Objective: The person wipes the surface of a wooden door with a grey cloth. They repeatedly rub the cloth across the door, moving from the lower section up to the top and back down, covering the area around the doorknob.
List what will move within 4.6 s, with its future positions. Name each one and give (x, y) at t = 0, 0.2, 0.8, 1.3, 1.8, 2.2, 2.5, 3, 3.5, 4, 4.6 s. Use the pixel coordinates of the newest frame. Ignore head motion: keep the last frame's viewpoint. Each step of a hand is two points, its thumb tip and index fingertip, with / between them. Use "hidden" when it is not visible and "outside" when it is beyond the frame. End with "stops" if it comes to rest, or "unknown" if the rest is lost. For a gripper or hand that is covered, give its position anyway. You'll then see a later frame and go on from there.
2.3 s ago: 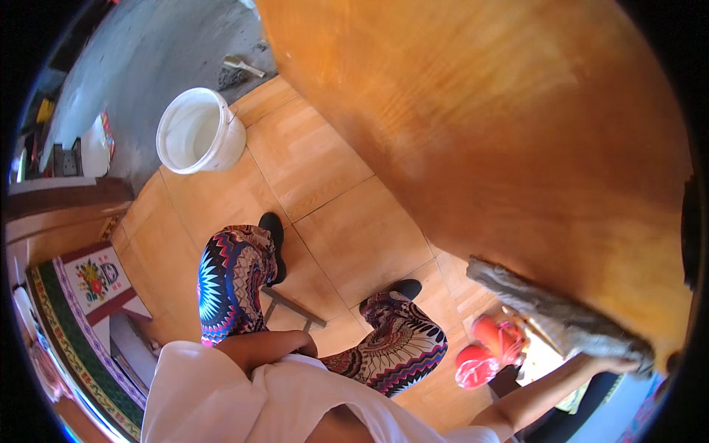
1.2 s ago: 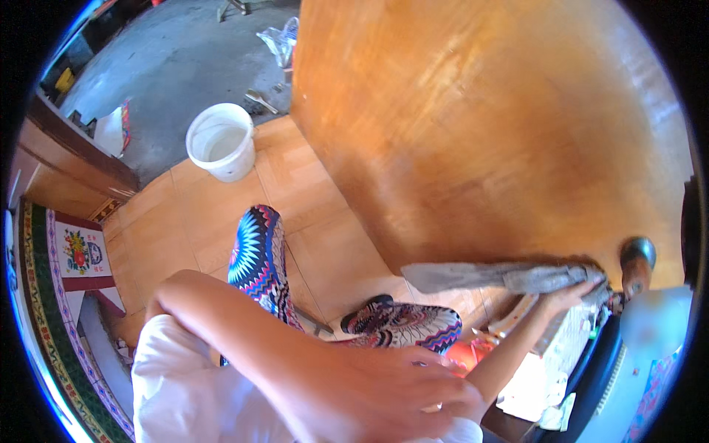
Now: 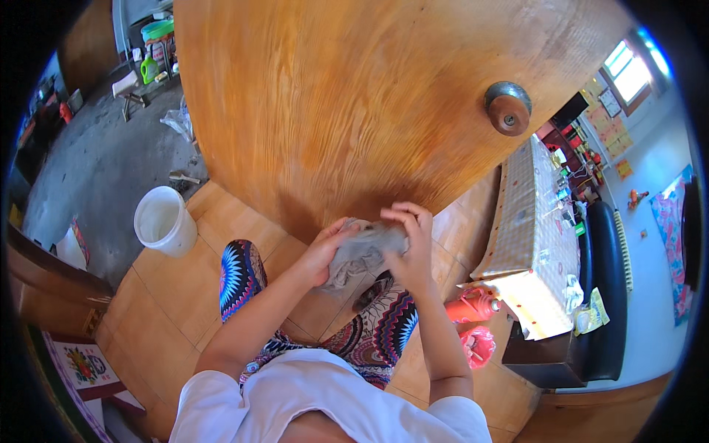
grey cloth: (361, 257) (379, 224) (395, 231) (345, 253) (325, 224) (406, 54) (360, 123) outside (442, 80) (418, 133) (395, 49)
wooden door with round knob: (366, 100) (366, 100) (366, 100) (366, 100) (360, 89) (380, 103) (371, 69) (389, 84) (380, 45) (380, 57) (370, 120)
left hand: (355, 223)/(369, 223) (344, 203)/(362, 207) (325, 258)/(326, 258) (325, 225)/(342, 231) (336, 227)/(314, 234) (410, 82)/(398, 49) (366, 150)/(381, 133) outside (439, 92)/(457, 74) (411, 149)/(425, 134) (490, 42)/(508, 28)
right hand: (383, 240)/(393, 208) (421, 199)/(413, 197) (462, 182)/(452, 180) (378, 211)/(388, 194) (455, 155)/(457, 150) (446, 184)/(451, 179) (444, 188)/(452, 181) (443, 190)/(452, 181) (443, 186)/(451, 179) (452, 196)/(448, 183) (465, 195)/(450, 179)

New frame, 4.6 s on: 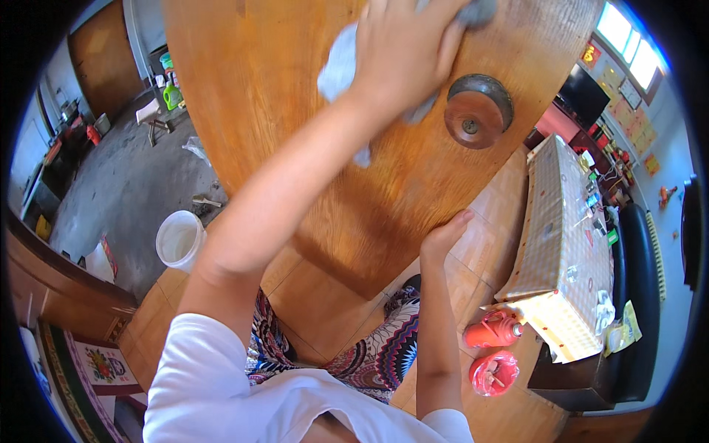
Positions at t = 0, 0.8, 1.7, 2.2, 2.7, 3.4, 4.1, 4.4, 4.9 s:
grey cloth: (346, 61) (408, 207) (446, 159) (408, 221) (399, 241) (394, 206) (391, 204) (399, 180) (378, 183)
wooden door with round knob: (354, 138) (350, 96) (352, 119) (363, 128) (366, 127) (358, 119) (355, 114) (349, 126) (354, 115)
left hand: (453, 29)/(466, 5) (405, 225)/(406, 212) (436, 176)/(447, 160) (400, 232)/(411, 229) (401, 258)/(411, 257) (386, 214)/(396, 209) (384, 212)/(390, 204) (388, 193)/(401, 189) (377, 183)/(372, 168)
right hand: (469, 211)/(456, 194) (470, 211)/(451, 190) (467, 204)/(444, 184) (480, 216)/(444, 184) (495, 222)/(437, 185) (473, 210)/(445, 186) (460, 208)/(443, 189) (458, 219)/(442, 198) (458, 214)/(441, 197)

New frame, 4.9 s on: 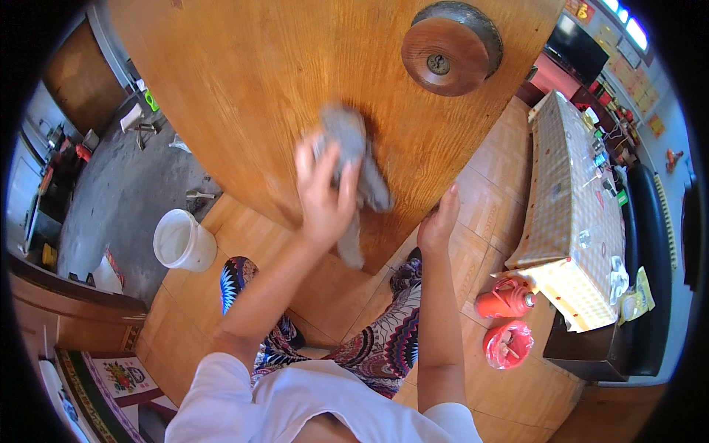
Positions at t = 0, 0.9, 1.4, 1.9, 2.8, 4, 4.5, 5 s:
grey cloth: (352, 161) (394, 162) (372, 92) (372, 92) (386, 218) (390, 158) (367, 13) (351, 164)
wooden door with round knob: (310, 89) (312, 89) (292, 87) (298, 83) (318, 93) (308, 54) (283, 42) (312, 56)
left hand: (352, 161)/(343, 145) (405, 181)/(408, 175) (374, 128)/(387, 117) (391, 120)/(401, 107) (391, 234)/(400, 232) (388, 178)/(398, 176) outside (351, 185)/(365, 174)
right hand: (453, 183)/(432, 164) (453, 192)/(433, 172) (450, 183)/(428, 162) (453, 182)/(432, 162) (470, 202)/(420, 176) (437, 195)/(417, 177) (443, 192)/(425, 178) (443, 186)/(426, 171)

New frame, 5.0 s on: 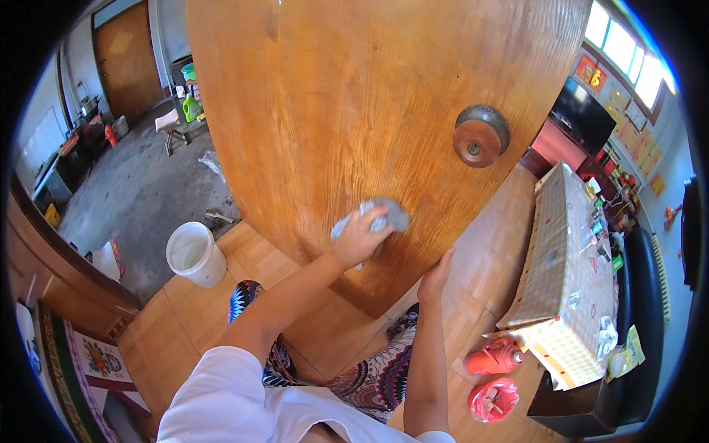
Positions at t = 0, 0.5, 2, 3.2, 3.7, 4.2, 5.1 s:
grey cloth: (381, 217) (435, 75) (334, 72) (403, 96) (392, 89) (380, 94) (378, 63)
wooden door with round knob: (366, 116) (361, 116) (392, 126) (389, 145) (388, 139) (383, 112) (399, 131)
left hand: (377, 234)/(391, 228) (439, 104)/(454, 83) (399, 17)/outside (408, 77)/(414, 53) (398, 68)/(403, 43) (381, 94)/(385, 72) (372, 63)/(366, 34)
right hand: (455, 248)/(442, 234) (458, 258)/(451, 247) (461, 258)/(455, 250) (456, 255)/(450, 248) (450, 268)/(444, 253) (443, 261)/(445, 251) (443, 256)/(446, 247)

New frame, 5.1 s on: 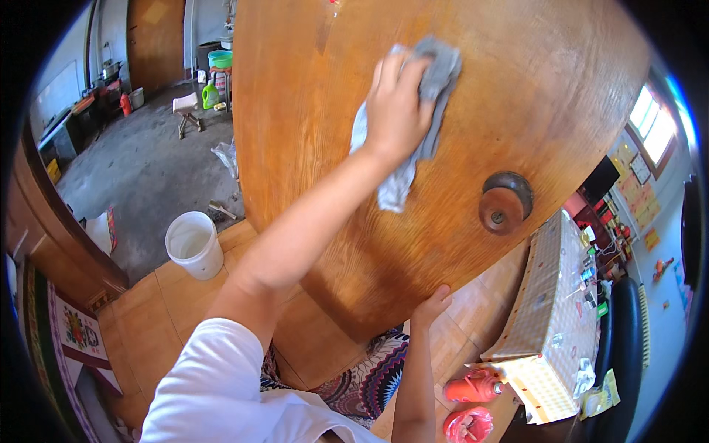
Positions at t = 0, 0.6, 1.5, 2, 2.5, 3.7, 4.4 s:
grey cloth: (430, 100) (395, 148) (464, 141) (428, 203) (460, 166) (448, 121) (488, 110)
wooden door with round knob: (421, 161) (421, 138) (396, 132) (415, 131) (419, 107) (404, 145) (403, 143)
left hand: (423, 98)/(426, 71) (393, 148)/(396, 130) (465, 135)/(471, 113) (423, 207)/(432, 193) (448, 170)/(462, 161) (435, 121)/(449, 101) (485, 124)/(497, 107)

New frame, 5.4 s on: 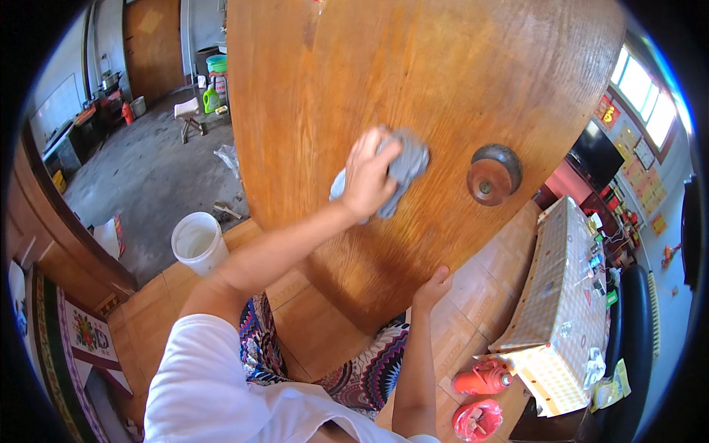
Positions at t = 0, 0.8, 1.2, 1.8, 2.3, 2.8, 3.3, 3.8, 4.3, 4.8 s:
grey cloth: (401, 166) (440, 86) (410, 173) (424, 168) (448, 126) (358, 245) (374, 244) (379, 248) (422, 195) (401, 221)
wooden door with round knob: (393, 111) (392, 119) (393, 105) (400, 102) (382, 106) (372, 136) stops
left hand: (392, 160)/(397, 146) (446, 54)/(443, 30) (400, 181)/(412, 168) (409, 170)/(422, 155) (436, 134)/(446, 111) (359, 230)/(371, 221) (335, 239)/(351, 245) (329, 234)/(341, 249) (348, 303)/(367, 290) (330, 264)/(344, 256)
right hand: (445, 264)/(445, 257) (436, 273)/(439, 265) (434, 271)/(438, 264) (436, 265)/(439, 256) (440, 269)/(447, 265) (370, 247)/(387, 229) (400, 225)/(413, 211) (441, 239)/(442, 231) (430, 141)/(452, 117) (423, 159)/(429, 135)

